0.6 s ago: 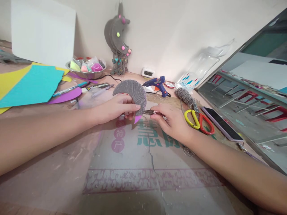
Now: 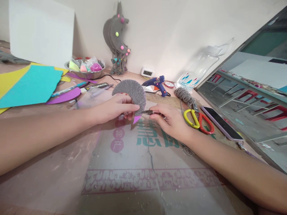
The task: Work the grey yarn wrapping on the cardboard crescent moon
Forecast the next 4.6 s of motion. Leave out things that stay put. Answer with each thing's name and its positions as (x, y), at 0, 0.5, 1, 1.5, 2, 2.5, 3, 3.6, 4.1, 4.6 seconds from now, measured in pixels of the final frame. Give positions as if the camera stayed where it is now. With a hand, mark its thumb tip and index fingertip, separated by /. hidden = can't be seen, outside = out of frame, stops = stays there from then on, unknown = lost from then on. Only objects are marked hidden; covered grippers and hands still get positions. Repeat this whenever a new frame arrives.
grey yarn-wrapped crescent moon: (137, 96) (137, 95) (137, 95) (140, 98) (144, 96) (145, 97) (149, 93) (148, 94) (141, 101) (142, 101)
small metal thread snips: (151, 112) (152, 111) (151, 112) (156, 112) (157, 115) (157, 113) (159, 108) (159, 108) (156, 113) (156, 112)
left hand: (141, 108)/(132, 113) (141, 107)/(131, 112) (141, 107)/(131, 112) (142, 114)/(132, 119) (145, 120)/(135, 124) (144, 113)/(133, 124) (144, 112)/(135, 122) (142, 121)/(135, 123) (143, 116)/(133, 120) (145, 115)/(132, 121)
right hand: (151, 115)/(149, 114) (152, 115)/(150, 112) (151, 115)/(149, 114) (148, 116)/(148, 113) (147, 116)/(153, 120) (147, 115)/(152, 118) (151, 111)/(152, 115) (150, 111)/(154, 117) (147, 115)/(151, 121) (148, 113)/(150, 118)

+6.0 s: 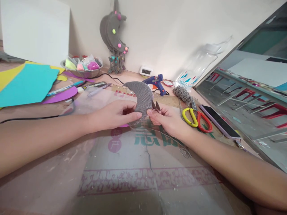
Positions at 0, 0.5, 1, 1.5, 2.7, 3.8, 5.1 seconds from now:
grey yarn-wrapped crescent moon: (143, 98) (142, 99) (147, 95) (146, 96) (140, 92) stops
small metal thread snips: (157, 107) (154, 113) (158, 108) (156, 109) (152, 111) stops
left hand: (143, 116)/(130, 120) (140, 118)/(135, 121) (142, 120)/(135, 116) (143, 121)/(144, 109) (140, 114)/(143, 101) stops
right hand: (148, 111)/(155, 117) (144, 114)/(153, 121) (149, 110)/(156, 118) (147, 113)/(151, 118) (151, 115)/(147, 108) stops

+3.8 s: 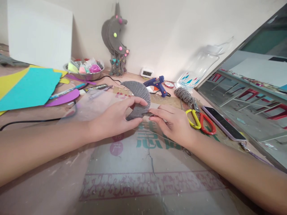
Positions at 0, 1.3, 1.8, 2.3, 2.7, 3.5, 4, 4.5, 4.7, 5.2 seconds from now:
grey yarn-wrapped crescent moon: (142, 95) (141, 95) (142, 95) (144, 101) (145, 98) (145, 99) (145, 99) (143, 98) (142, 97) (139, 98)
small metal thread snips: (152, 115) (153, 114) (153, 114) (156, 111) (158, 110) (162, 107) (161, 107) (161, 108) (156, 112) (153, 114)
left hand: (141, 119)/(145, 106) (141, 118)/(146, 105) (142, 116)/(146, 105) (142, 114)/(146, 95) (145, 119)/(132, 124) (142, 126)/(135, 125) (142, 126)/(138, 125) (145, 117)/(134, 125) (144, 117)/(136, 123) (142, 116)/(134, 121)
right hand: (152, 118)/(148, 113) (151, 118)/(148, 112) (151, 117)/(149, 112) (148, 115)/(150, 118) (150, 113)/(150, 117) (152, 111)/(153, 115) (153, 110)/(155, 117) (156, 112)/(153, 109) (159, 117)/(152, 108) (156, 118)/(152, 112)

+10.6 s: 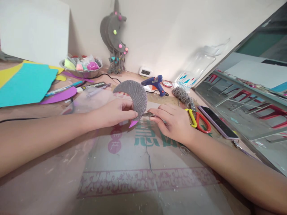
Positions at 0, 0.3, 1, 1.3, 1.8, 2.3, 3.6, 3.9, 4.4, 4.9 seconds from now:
grey yarn-wrapped crescent moon: (138, 96) (139, 96) (139, 97) (139, 96) (139, 96) (139, 97) (143, 98) (144, 98) (143, 96) (146, 94)
small metal thread snips: (149, 115) (149, 115) (149, 116) (148, 116) (150, 115) (147, 116) (156, 111) (158, 111) (155, 114) (154, 111)
left hand: (136, 115)/(132, 120) (137, 116)/(132, 120) (136, 115)/(132, 120) (137, 116)/(132, 119) (137, 115)/(131, 119) (138, 115)/(134, 119) (139, 118)/(135, 122) (145, 118)/(133, 123) (142, 118)/(135, 122) (143, 118)/(135, 121)
right hand: (152, 118)/(149, 113) (153, 118)/(149, 113) (151, 119)/(147, 113) (151, 119)/(147, 113) (152, 119)/(148, 112) (150, 119)/(147, 113) (146, 110)/(148, 116) (147, 108)/(148, 116) (144, 113)/(147, 119) (145, 111)/(148, 118)

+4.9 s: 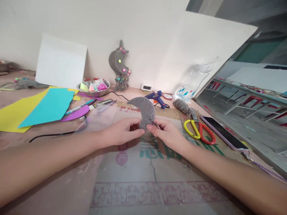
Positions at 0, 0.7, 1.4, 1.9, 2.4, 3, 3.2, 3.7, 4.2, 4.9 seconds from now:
left hand: (145, 131)/(139, 134) (145, 130)/(140, 132) (144, 128)/(141, 129) (144, 131)/(140, 134) (145, 131)/(139, 135) (145, 131)/(138, 134) (146, 130)/(139, 133) (145, 129)/(139, 133) (146, 130)/(137, 134) (144, 130)/(136, 134)
right hand: (147, 125)/(150, 131) (149, 123)/(154, 131) (149, 122)/(154, 129) (150, 123)/(158, 131) (148, 126)/(152, 132) (149, 125)/(153, 130) (153, 130)/(151, 125) (154, 129)/(152, 123) (156, 128)/(153, 124) (154, 130)/(153, 125)

